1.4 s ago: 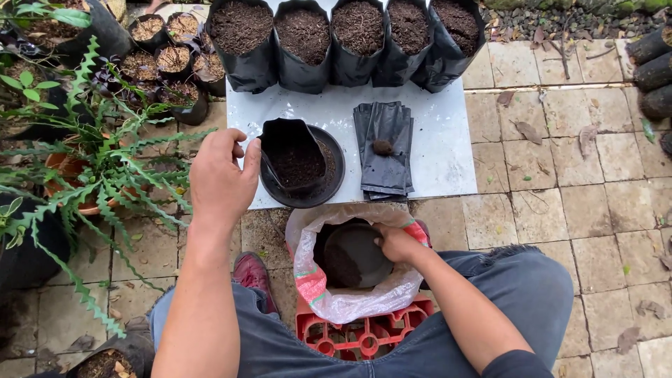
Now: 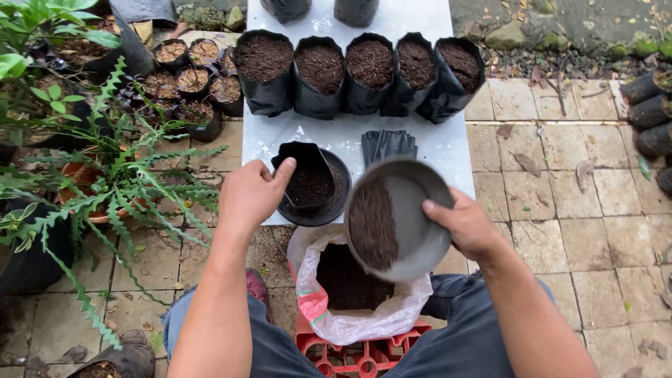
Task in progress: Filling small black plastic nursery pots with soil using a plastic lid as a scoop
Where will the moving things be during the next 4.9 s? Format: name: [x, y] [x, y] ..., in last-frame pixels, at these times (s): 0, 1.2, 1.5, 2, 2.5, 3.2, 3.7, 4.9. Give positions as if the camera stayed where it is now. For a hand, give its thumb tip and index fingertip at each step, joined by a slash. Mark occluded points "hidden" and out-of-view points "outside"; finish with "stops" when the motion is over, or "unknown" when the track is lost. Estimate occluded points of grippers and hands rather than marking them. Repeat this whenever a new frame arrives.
round grey plastic lid: [399, 219] [331, 137] [329, 142] [318, 148] [307, 147] [302, 143] [298, 146] [313, 131]
partly filled black nursery bag: [304, 175] [297, 190] [297, 192] [300, 190] [305, 184] stops
left hand: [291, 163]/[272, 192] [273, 153]/[275, 153] [274, 151]/[277, 151] [272, 151]/[277, 148] [270, 152]/[276, 150] [269, 152]/[276, 148] [270, 153]/[273, 151] [292, 175]/[270, 189]
right hand: [423, 201]/[424, 196] [369, 120]/[362, 115] [368, 125]/[360, 119] [358, 138]/[348, 123] [347, 147]/[338, 124] [341, 155]/[331, 127] [339, 153]/[329, 131] [358, 144]/[346, 116]

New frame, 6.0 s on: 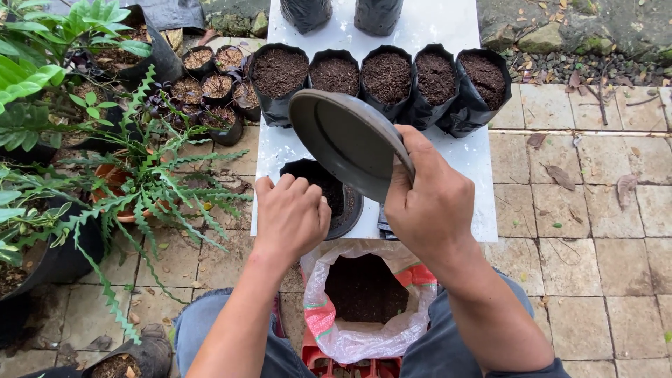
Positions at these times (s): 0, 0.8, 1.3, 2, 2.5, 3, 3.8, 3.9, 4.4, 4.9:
round grey plastic lid: [350, 144] [358, 145] [361, 159] [374, 290] [356, 287] [344, 285] [338, 290] [337, 290] [334, 293] [338, 281]
left hand: [320, 198]/[312, 205] [343, 206]/[319, 190] [360, 224]/[326, 220] [332, 207]/[326, 199] [378, 292]/[360, 295] [314, 336]/[316, 340] [340, 288]/[339, 287] [337, 283]/[336, 282] [332, 334]/[328, 347] [328, 332]/[328, 341]
right hand: [406, 155]/[395, 129] [411, 154]/[403, 125] [412, 162]/[403, 137] [405, 287]/[400, 280] [359, 285]/[358, 287] [357, 283]/[352, 273] [356, 298]/[359, 299] [355, 292]/[359, 297] [341, 300]/[337, 291] [348, 284]/[347, 281]

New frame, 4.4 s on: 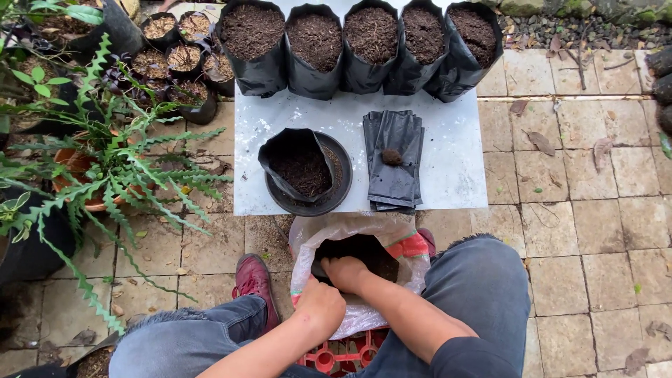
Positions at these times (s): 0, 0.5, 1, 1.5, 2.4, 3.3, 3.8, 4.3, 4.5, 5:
round grey plastic lid: [326, 269] [329, 256] [369, 250] [338, 271] [384, 258] [385, 261] [384, 266] [379, 166] [360, 135] [343, 129]
left hand: [327, 309]/[324, 321] [323, 307]/[324, 315] [326, 305]/[326, 315] [323, 304]/[326, 314] [299, 271]/[303, 266] [219, 171]/[228, 176] [279, 164]/[261, 196] [280, 174]/[282, 191] stops
right hand: [334, 275]/[328, 266] [339, 258]/[338, 256] [351, 255]/[349, 238] [355, 274]/[338, 260] [405, 250]/[403, 235] [410, 261]/[411, 250] [411, 266]/[408, 252] [414, 178]/[417, 178] [398, 143]/[397, 146] [386, 129]/[380, 128]

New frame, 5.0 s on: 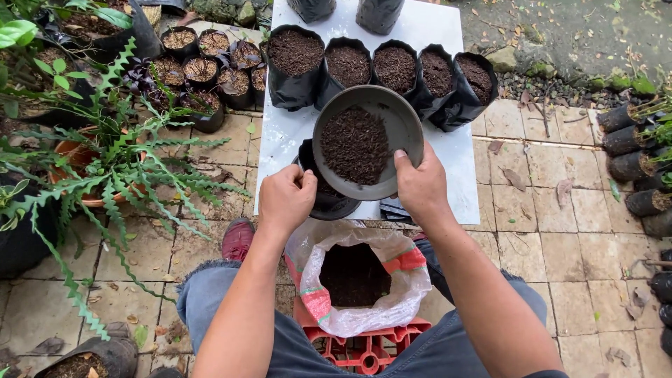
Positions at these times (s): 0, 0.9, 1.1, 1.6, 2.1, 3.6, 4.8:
round grey plastic lid: [369, 142] [359, 140] [354, 144] [346, 142] [338, 136] [354, 279] [337, 282]
partly filled black nursery bag: [317, 178] [322, 182] [322, 182] [329, 182] [331, 178] [324, 167] [314, 169]
left hand: [306, 176]/[305, 194] [310, 175]/[312, 191] [311, 175]/[310, 190] [310, 174]/[311, 189] [309, 173]/[310, 188] [334, 176]/[325, 190] [364, 197]/[332, 161]
right hand: [407, 144]/[401, 144] [400, 144]/[395, 126] [394, 145]/[386, 125] [382, 146]/[376, 124] [373, 152]/[368, 122] [374, 273]/[366, 268] [355, 274]/[352, 274]

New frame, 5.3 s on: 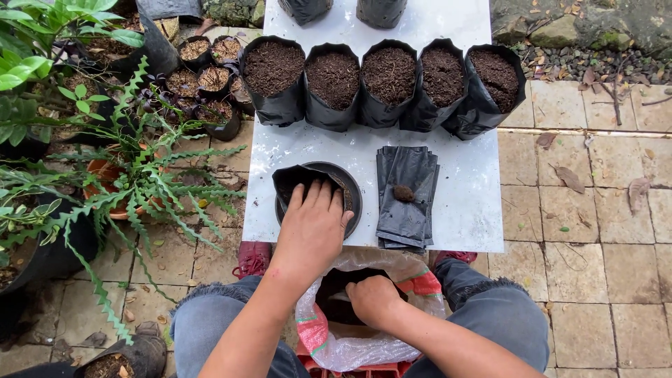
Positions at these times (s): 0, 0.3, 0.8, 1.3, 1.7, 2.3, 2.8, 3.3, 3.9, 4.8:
left hand: [351, 212]/[338, 191] [352, 221]/[324, 197] [342, 219]/[317, 193] [348, 230]/[319, 206] [351, 231]/[320, 213] [354, 225]/[305, 186] [356, 236]/[312, 197] [358, 240]/[320, 212] [358, 237]/[335, 194] [364, 221]/[306, 183]

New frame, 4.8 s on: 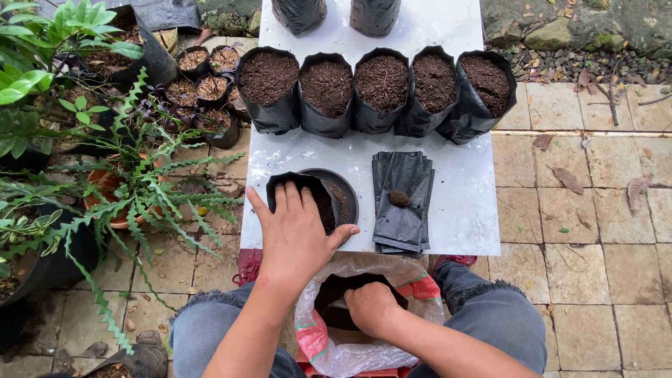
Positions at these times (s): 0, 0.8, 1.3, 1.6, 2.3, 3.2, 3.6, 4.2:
round grey plastic lid: [340, 311] [340, 311] [340, 312] [340, 312] [348, 306] [338, 305] [334, 313] [366, 294]
left hand: [359, 226]/[302, 188] [360, 238]/[334, 192] [343, 243]/[310, 240] [347, 245]/[322, 218] [293, 213]/[316, 192] [253, 199]/[257, 199] stops
right hand: [361, 303]/[359, 302] [359, 304]/[358, 303] [360, 305]/[358, 303] [360, 305]/[358, 302] [374, 304]/[366, 297] [346, 301]/[345, 293] [342, 310]/[333, 300] [363, 298]/[363, 291]

